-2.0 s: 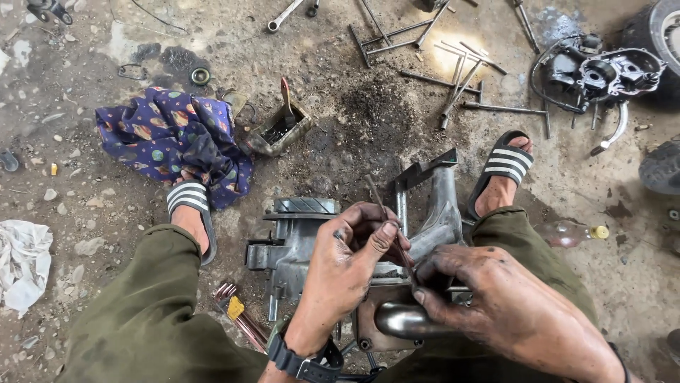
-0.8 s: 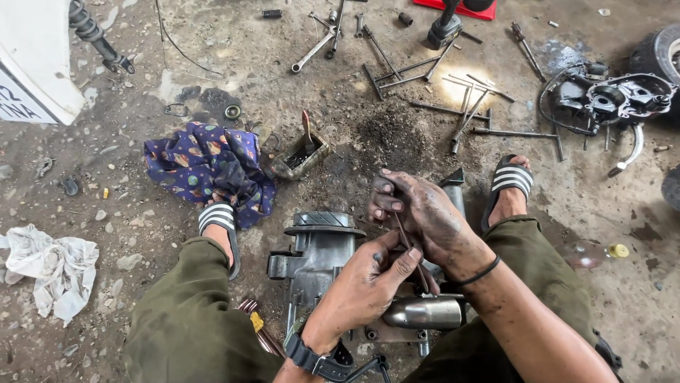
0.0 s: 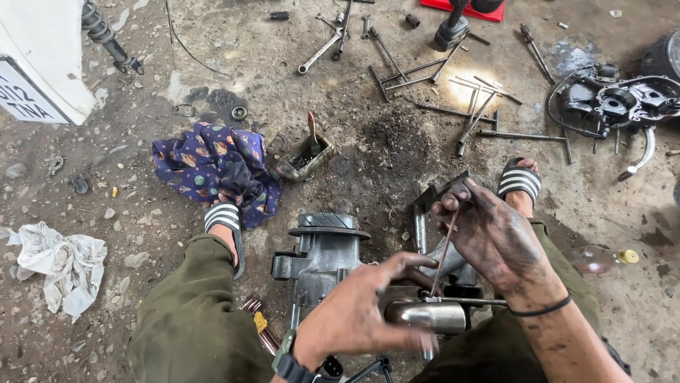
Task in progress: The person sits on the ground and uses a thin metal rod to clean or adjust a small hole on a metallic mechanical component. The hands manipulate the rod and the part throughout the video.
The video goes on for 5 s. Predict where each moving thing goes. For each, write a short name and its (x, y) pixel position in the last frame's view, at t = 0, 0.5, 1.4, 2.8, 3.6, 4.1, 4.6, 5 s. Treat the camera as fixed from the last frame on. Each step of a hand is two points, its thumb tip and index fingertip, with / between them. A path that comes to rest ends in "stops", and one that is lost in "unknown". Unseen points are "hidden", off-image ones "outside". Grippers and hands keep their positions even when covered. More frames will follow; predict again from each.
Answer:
thin metal rod (long hex key): (446, 245) (460, 262) (463, 271) (475, 285) (483, 289) (484, 296) stops
left hand: (429, 330)/(436, 267) (437, 345)/(430, 289) (436, 347)/(428, 293) (436, 347)/(426, 294) (434, 350)/(427, 293) (434, 352)/(424, 296) (435, 350)/(429, 297) (436, 351)/(431, 299)
right hand: (470, 182)/(464, 194) (515, 210)/(509, 222) (532, 232)/(520, 238) (551, 289)/(541, 281) (564, 299)/(543, 285) (566, 317)/(545, 300) (552, 326)/(545, 314) (548, 319)/(545, 309)

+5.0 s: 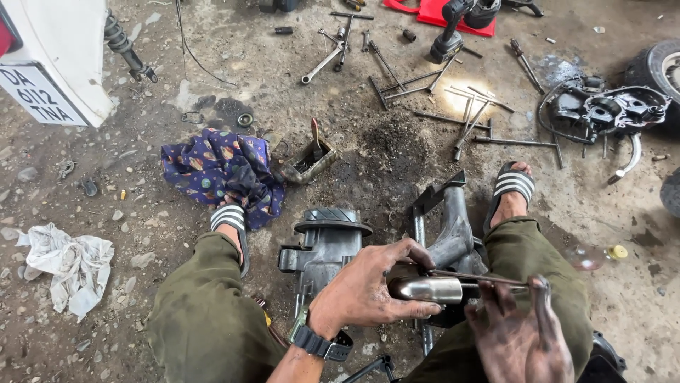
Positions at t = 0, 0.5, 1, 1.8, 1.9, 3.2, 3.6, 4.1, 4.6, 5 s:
thin metal rod (long hex key): (480, 278) (480, 267) (480, 268) (439, 231) (430, 229) (405, 226) (400, 229) (403, 228) (404, 232) (403, 221)
left hand: (437, 311)/(431, 268) (429, 271)/(434, 269) (431, 274)/(433, 269) (428, 268)/(428, 266) (430, 260)/(432, 268) (435, 265)/(434, 276) (430, 265)/(427, 279) (431, 264)/(431, 273) (433, 265)/(433, 271) (423, 247)/(423, 257)
right hand: (539, 292)/(535, 282) (539, 264)/(535, 258) (537, 266)/(535, 261) (463, 177)/(448, 174) (441, 173)/(426, 170) (386, 185)/(364, 187) (372, 189)/(353, 198) (375, 177)/(372, 193) (373, 177)/(370, 195) (382, 192)/(363, 194)

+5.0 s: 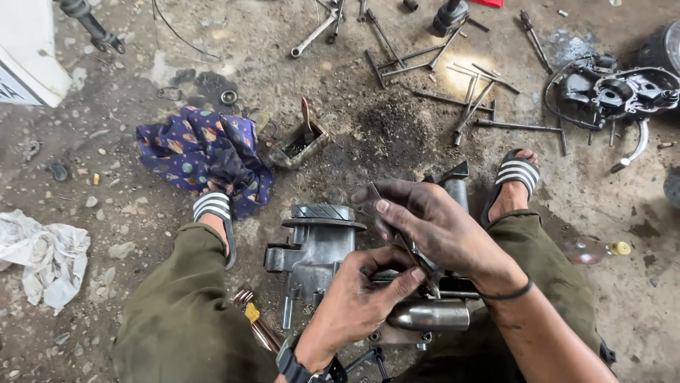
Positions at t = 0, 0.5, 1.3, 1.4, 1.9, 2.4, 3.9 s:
thin metal rod (long hex key): (402, 238) (396, 237) (402, 235) (401, 237) (409, 233) (412, 236) (409, 251)
left hand: (425, 273)/(424, 280) (398, 264)/(413, 260) (424, 280)/(426, 292) (424, 281)/(422, 294) (425, 282)/(422, 296) (425, 283)/(423, 297) (362, 367)/(341, 269)
right hand: (378, 205)/(355, 203) (374, 207)/(360, 195) (381, 191)/(367, 199) (383, 172)/(362, 190) (392, 161)/(401, 184) (397, 167)/(410, 184) (389, 203)/(374, 213)

